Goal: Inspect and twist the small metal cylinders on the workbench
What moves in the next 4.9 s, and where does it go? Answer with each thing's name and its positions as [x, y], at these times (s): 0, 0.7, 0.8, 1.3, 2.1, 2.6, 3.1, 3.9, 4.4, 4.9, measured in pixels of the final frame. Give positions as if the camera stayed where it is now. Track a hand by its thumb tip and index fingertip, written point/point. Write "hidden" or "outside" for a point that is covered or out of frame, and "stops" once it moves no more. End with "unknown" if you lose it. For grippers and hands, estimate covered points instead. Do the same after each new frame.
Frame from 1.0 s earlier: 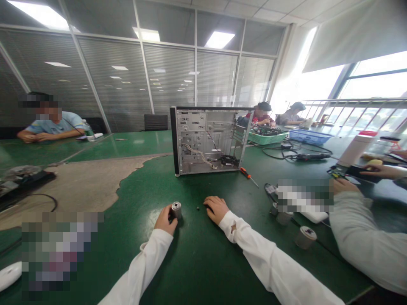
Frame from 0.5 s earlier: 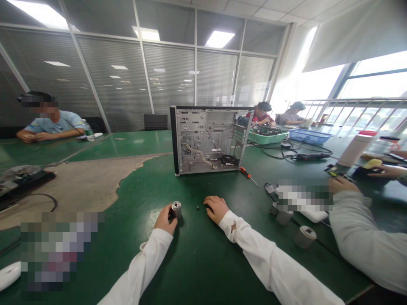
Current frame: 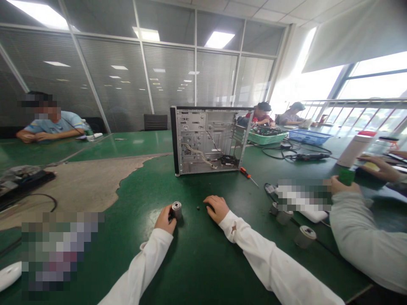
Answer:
large metal cylinder: [177, 210] [223, 246] [246, 256] [314, 246] stops
medium metal cylinder: [284, 215] [284, 215] [284, 215] [284, 215] [284, 215] [284, 215] [284, 215] [285, 213] [267, 211] [192, 213]
left hand: [173, 218]/[176, 206] [190, 225]/[193, 223] [190, 225]/[193, 222] [189, 224]/[192, 222] [188, 224]/[193, 222] [189, 223]/[193, 221] [188, 224]/[192, 222] [188, 224]/[192, 222] [188, 226]/[192, 223] [186, 224]/[186, 209]
right hand: [208, 208]/[203, 204] [227, 258]/[221, 239] [251, 268]/[247, 248] [323, 256]/[338, 242] [209, 221]/[204, 224] [329, 247]/[331, 242] [321, 239]/[323, 237] [285, 213]/[285, 201] [266, 214]/[265, 202] [192, 217]/[190, 201]

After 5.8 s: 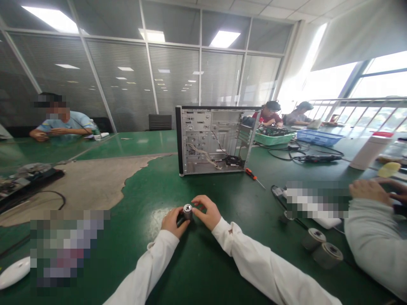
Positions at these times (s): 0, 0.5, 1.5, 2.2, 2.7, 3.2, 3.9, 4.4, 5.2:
medium metal cylinder: [188, 212] [187, 212] [188, 213] [188, 212] [202, 224] [282, 225] [299, 228] stops
left hand: [188, 221]/[185, 210] [187, 221]/[185, 210] [185, 223]/[184, 211] [185, 222]/[185, 211] [188, 227]/[196, 225] [190, 224]/[196, 220] stops
right hand: [195, 210]/[193, 204] [191, 203]/[190, 202] [215, 212]/[211, 205] [215, 211]/[210, 206] [202, 232]/[198, 216] [277, 231]/[278, 221] [209, 222]/[200, 212] [265, 214]/[258, 210] [303, 218]/[300, 216]

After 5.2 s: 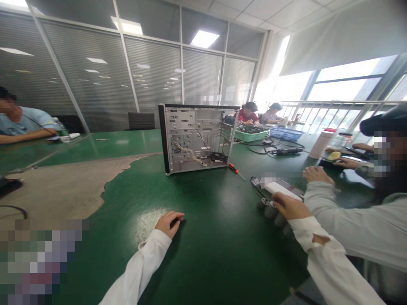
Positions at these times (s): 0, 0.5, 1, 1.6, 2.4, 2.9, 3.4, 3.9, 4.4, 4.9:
large metal cylinder: [288, 229] [288, 229] [279, 233] [179, 214] [179, 212] [179, 212] [179, 212] [179, 212] [179, 212] [235, 234]
left hand: [178, 221]/[184, 217] [178, 222]/[184, 217] [178, 223]/[185, 218] [170, 222]/[175, 209] [172, 222]/[177, 213] [172, 222]/[177, 213] [172, 222]/[176, 213] [172, 222]/[176, 213] [173, 222]/[177, 214] [177, 222]/[183, 218]
right hand: [276, 202]/[273, 201] [284, 218]/[284, 209] [276, 228]/[276, 214] [182, 225]/[183, 197] [185, 215]/[181, 203] [189, 199]/[187, 197] [198, 210]/[194, 203] [198, 209]/[194, 199] [186, 224]/[182, 205] [239, 243]/[233, 227]

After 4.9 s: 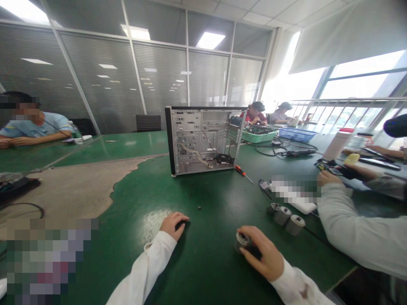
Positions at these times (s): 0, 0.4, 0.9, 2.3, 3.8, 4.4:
large metal cylinder: [242, 241] [310, 237] [309, 236] [309, 236] [310, 237] [307, 231]
right hand: [247, 249]/[240, 232] [308, 241]/[323, 226] [211, 232]/[205, 212] [315, 232]/[313, 228] [303, 241]/[321, 226] [294, 220]/[303, 204]

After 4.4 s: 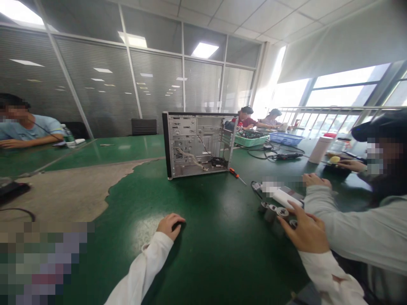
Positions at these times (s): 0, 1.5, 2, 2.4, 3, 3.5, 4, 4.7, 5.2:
large metal cylinder: [292, 225] [293, 229] [293, 229] [293, 229] [293, 229] [293, 229] [279, 219] stops
large metal cylinder: [281, 217] [181, 216] [180, 217] [180, 217] [201, 226] [308, 249] [302, 241] [293, 229] [293, 229]
left hand: [179, 225]/[184, 223] [173, 226]/[177, 217] stops
right hand: [282, 216]/[289, 201] [182, 214]/[179, 209] [192, 210]/[191, 209] [199, 216]/[194, 206] [201, 235]/[195, 217] [304, 254]/[313, 238] [281, 221]/[284, 212] [196, 217]/[191, 218] [205, 213]/[196, 209]

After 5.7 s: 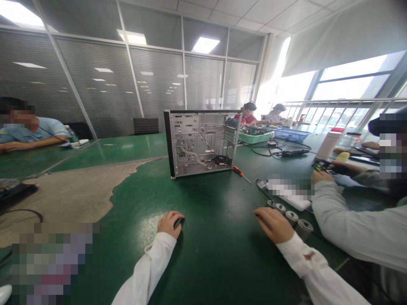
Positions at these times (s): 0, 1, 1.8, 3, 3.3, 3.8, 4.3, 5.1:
large metal cylinder: [304, 229] [304, 229] [206, 224] [184, 217] [184, 217] [184, 216] [184, 216] [203, 228]
left hand: [178, 225]/[184, 219] [178, 224]/[184, 219] [176, 225]/[180, 211] [177, 225]/[180, 216] [177, 226]/[181, 216] [177, 226]/[180, 217] [178, 226]/[181, 216] [178, 225]/[184, 218]
right hand: [261, 219]/[255, 214] [295, 217]/[293, 211] [208, 234]/[204, 209] [194, 217]/[190, 209] [186, 212]/[183, 211] [196, 213]/[195, 212] [207, 217]/[204, 211] [202, 235]/[196, 222]

